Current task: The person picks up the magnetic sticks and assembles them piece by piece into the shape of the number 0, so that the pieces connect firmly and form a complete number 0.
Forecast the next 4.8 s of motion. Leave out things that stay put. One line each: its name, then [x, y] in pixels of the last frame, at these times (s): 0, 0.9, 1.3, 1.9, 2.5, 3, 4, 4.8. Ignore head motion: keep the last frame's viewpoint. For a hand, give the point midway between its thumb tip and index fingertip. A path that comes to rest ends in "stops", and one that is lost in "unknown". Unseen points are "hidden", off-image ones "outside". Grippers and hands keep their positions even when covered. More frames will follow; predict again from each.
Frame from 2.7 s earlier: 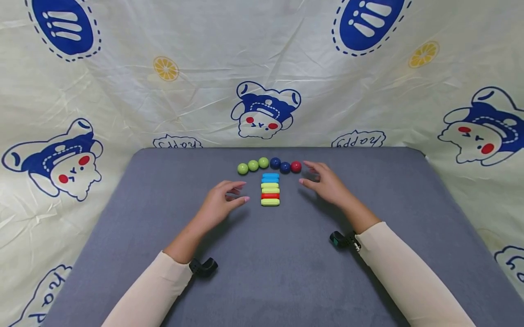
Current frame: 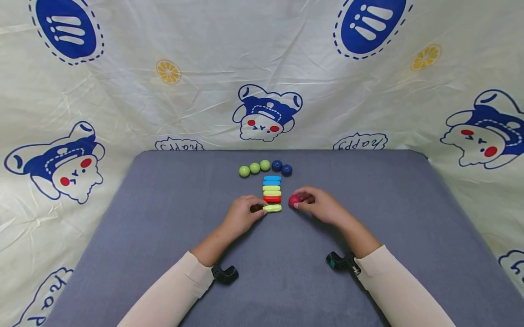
green magnetic ball: [244, 171] [244, 171] [244, 171] [244, 171] [244, 171] [244, 171] [244, 171] [243, 182]
left hand: [276, 208] [278, 206] [277, 207] [276, 202] [263, 186] [255, 177] [255, 168] [253, 180]

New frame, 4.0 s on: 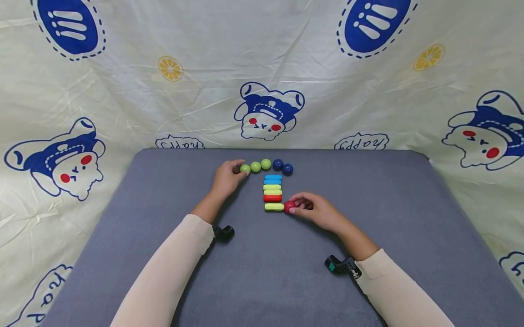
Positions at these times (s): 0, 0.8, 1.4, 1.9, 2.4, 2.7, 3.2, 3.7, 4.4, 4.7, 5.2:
green magnetic ball: [245, 170] [244, 180] [246, 191] [251, 200] [254, 206] [255, 207] stops
left hand: [256, 167] [254, 178] [257, 190] [261, 198] [265, 204] [266, 204] [268, 204] [268, 205] [267, 198] [269, 197] [272, 195]

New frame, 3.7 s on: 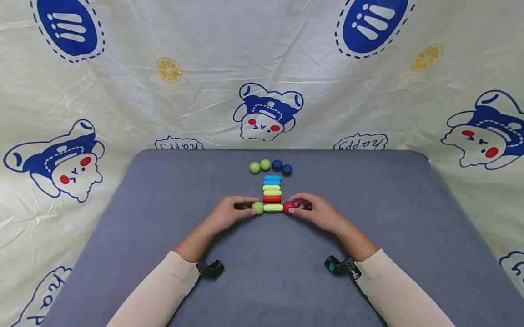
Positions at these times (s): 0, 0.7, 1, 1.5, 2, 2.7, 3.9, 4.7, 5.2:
red magnetic stick: [272, 199] [272, 199] [272, 199] [272, 199] [273, 199] [269, 200] [250, 193] [240, 193] [243, 205]
left hand: [267, 205] [266, 199] [268, 197] [272, 196] [274, 198] [272, 198] [255, 187] [246, 185] [253, 195]

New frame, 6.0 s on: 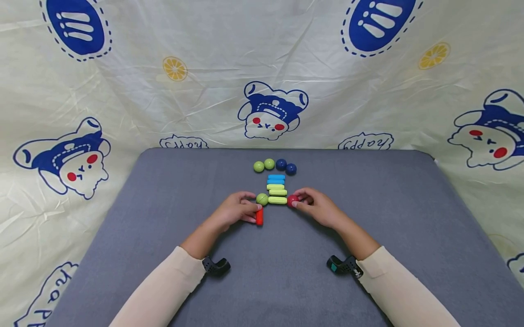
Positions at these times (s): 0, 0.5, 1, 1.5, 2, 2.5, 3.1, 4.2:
right hand: [302, 199] [302, 200] [302, 199] [302, 197] [304, 186] [304, 175] [301, 168] [304, 167]

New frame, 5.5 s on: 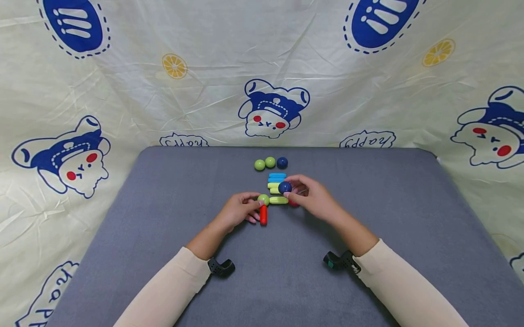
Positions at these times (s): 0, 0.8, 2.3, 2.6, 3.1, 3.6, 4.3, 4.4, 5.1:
dark blue magnetic ball: [285, 188] [270, 222] [263, 231] stops
left hand: [273, 199] [273, 199] [273, 199] [273, 199] [273, 200] [274, 198] [279, 189] [282, 189] [286, 191]
right hand: [293, 188] [279, 223] [273, 229] [276, 223] [290, 204] [299, 198] stops

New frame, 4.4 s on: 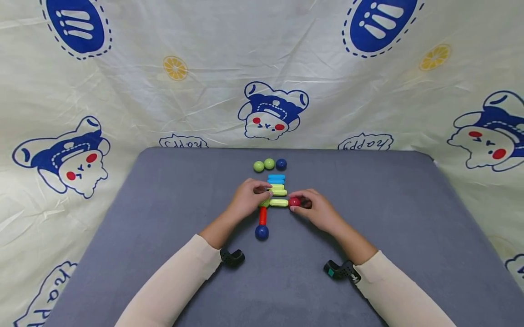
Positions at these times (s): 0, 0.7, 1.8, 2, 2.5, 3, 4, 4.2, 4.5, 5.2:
dark blue magnetic ball: [261, 233] [261, 233] [260, 234] [260, 234] [261, 232] [261, 224] stops
yellow-green magnetic stick: [278, 193] [278, 193] [269, 183] [262, 180] [255, 189] [248, 199] [253, 242] [257, 242] [258, 240] [261, 241]
left hand: [281, 191] [285, 193] [276, 182] [269, 175] [265, 177] [261, 189] [266, 222] [269, 221] [271, 223] [273, 223]

